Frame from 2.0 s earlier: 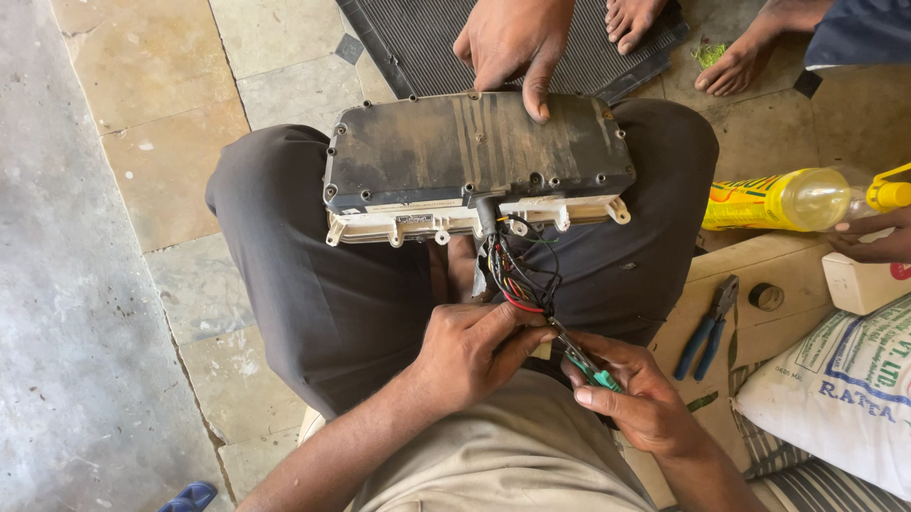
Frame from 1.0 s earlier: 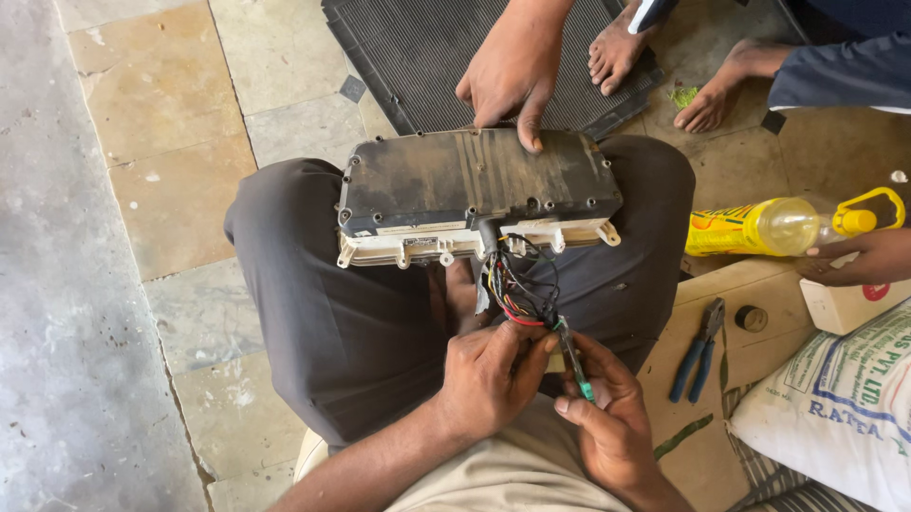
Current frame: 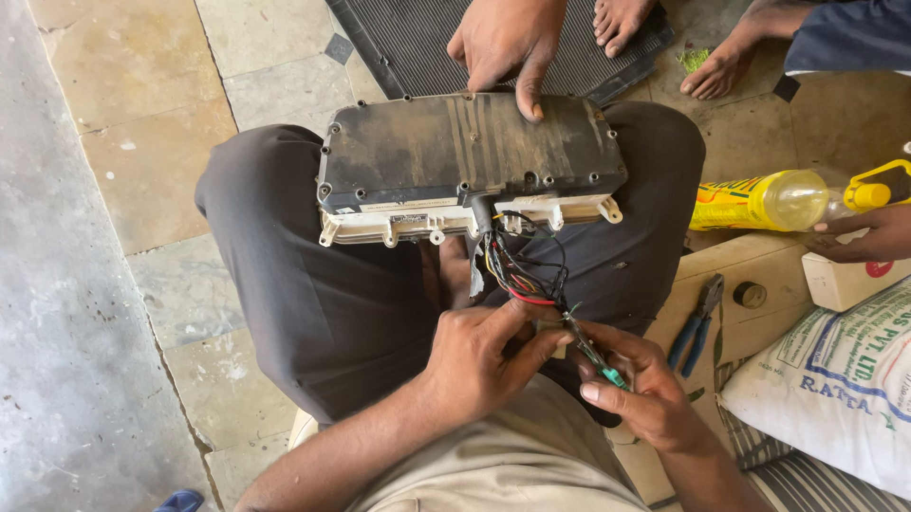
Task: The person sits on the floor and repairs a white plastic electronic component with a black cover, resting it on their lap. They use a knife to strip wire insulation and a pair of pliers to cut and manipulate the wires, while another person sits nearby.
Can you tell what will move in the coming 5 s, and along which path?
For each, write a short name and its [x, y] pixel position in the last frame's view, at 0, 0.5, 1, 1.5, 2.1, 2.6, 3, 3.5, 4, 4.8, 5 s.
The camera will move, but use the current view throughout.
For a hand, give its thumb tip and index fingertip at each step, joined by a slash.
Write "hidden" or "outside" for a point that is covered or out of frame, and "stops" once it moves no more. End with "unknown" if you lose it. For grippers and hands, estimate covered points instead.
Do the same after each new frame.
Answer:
green-handled wire cutter pliers: [598, 361] [595, 367] [602, 359] [596, 362] [593, 357] [589, 359] [601, 344] [656, 305] [587, 363] [581, 364] [578, 362]
left hand: [563, 342]/[549, 313] [562, 353]/[548, 320] [573, 356]/[560, 315] [569, 348]/[553, 313] [566, 344]/[546, 319] [568, 344]/[542, 320] [569, 337]/[545, 319] [546, 353]/[532, 318] [535, 348]/[548, 330] [539, 343]/[544, 317] [542, 340]/[545, 315]
right hand: [590, 394]/[572, 334] [590, 400]/[569, 341] [593, 389]/[582, 331] [597, 396]/[580, 334] [589, 398]/[574, 328] [582, 403]/[569, 327] [586, 395]/[579, 319] [622, 340]/[652, 271] [574, 367]/[577, 319] [569, 372]/[569, 318] [569, 370]/[567, 319]

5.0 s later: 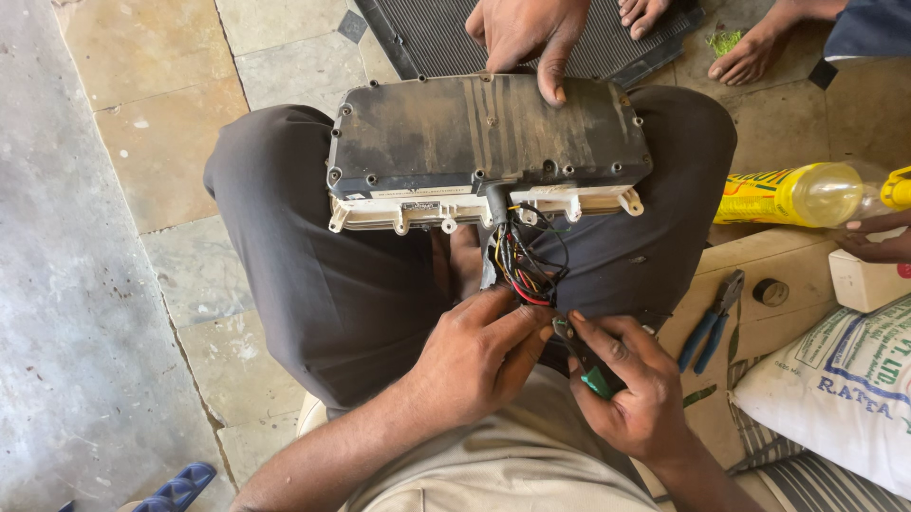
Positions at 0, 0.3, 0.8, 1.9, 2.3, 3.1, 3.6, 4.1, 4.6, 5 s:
green-handled wire cutter pliers: [584, 358] [583, 369] [642, 320] [618, 285] [580, 278] [578, 270] [577, 282] [571, 279] [743, 285] [746, 281]
multicolored wire bundle with white connector: [527, 266] [520, 269] [517, 270] [547, 263] [540, 252] [525, 266] [520, 288] [513, 288] [533, 257] [533, 257]
left hand: [548, 337]/[551, 311] [553, 364]/[546, 308] [555, 356]/[543, 321] [562, 226]/[557, 218] [549, 213]/[564, 203] [534, 229]/[524, 208] [559, 266]/[525, 237] [556, 257]/[514, 240] [534, 284]/[512, 211] [444, 293]/[440, 289]
right hand: [574, 367]/[574, 315] [580, 402]/[563, 337] [618, 359]/[637, 276] [591, 305]/[602, 238] [559, 290]/[574, 219] [554, 296]/[563, 230] [577, 330]/[555, 257] [567, 323]/[557, 249] [700, 300]/[786, 231] [712, 285]/[755, 245]

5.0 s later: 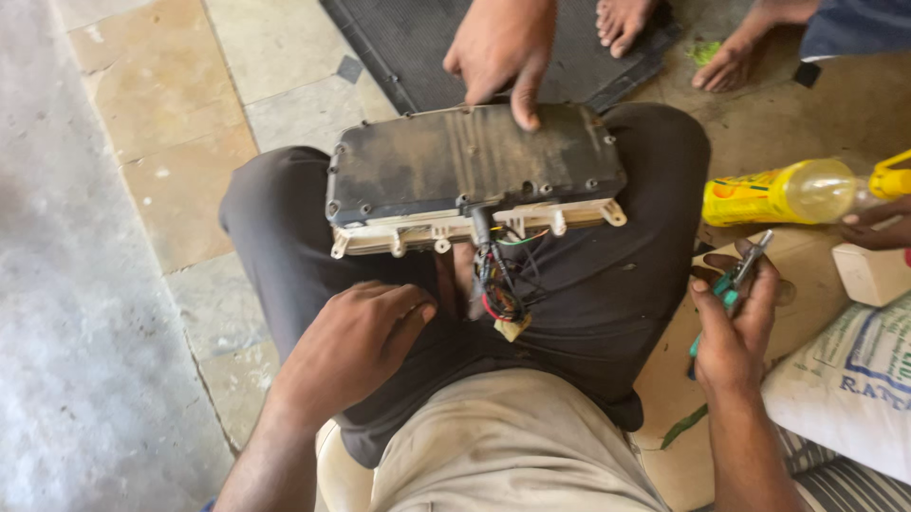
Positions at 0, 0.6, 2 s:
green-handled wire cutter pliers: [732, 283] [783, 333] [760, 143]
left hand: [427, 316]/[424, 312] [434, 336]/[427, 297] [399, 311]/[394, 283]
right hand: [698, 289]/[738, 247] [758, 333]/[775, 309] [701, 158]/[741, 125]

